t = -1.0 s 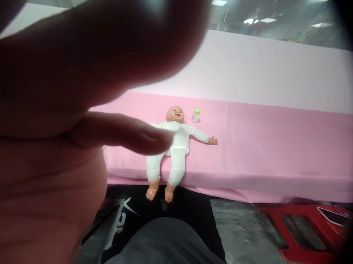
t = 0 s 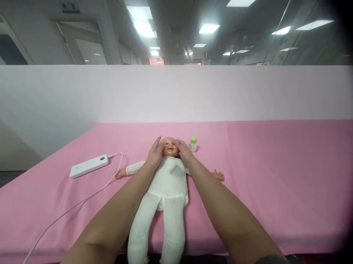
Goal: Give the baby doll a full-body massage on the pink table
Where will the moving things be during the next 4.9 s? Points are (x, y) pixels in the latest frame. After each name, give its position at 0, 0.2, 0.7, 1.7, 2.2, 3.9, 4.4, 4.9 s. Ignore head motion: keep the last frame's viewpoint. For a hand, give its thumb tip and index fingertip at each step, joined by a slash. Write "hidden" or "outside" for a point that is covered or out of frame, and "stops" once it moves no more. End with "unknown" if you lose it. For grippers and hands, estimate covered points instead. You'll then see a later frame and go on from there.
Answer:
right hand: (176, 139)/(175, 138) (173, 142)/(174, 138) (173, 145)/(174, 139) (170, 144)/(174, 141) (174, 144)/(174, 141) unknown

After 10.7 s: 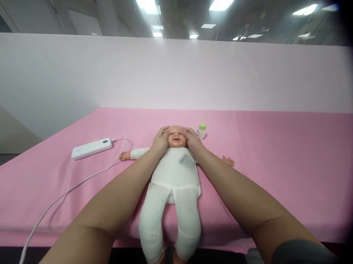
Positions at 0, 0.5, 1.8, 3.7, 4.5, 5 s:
right hand: (182, 130)/(183, 128) (180, 131)/(182, 128) (182, 129)/(181, 128) (176, 140)/(180, 128) (181, 135)/(180, 131) (177, 139)/(179, 133)

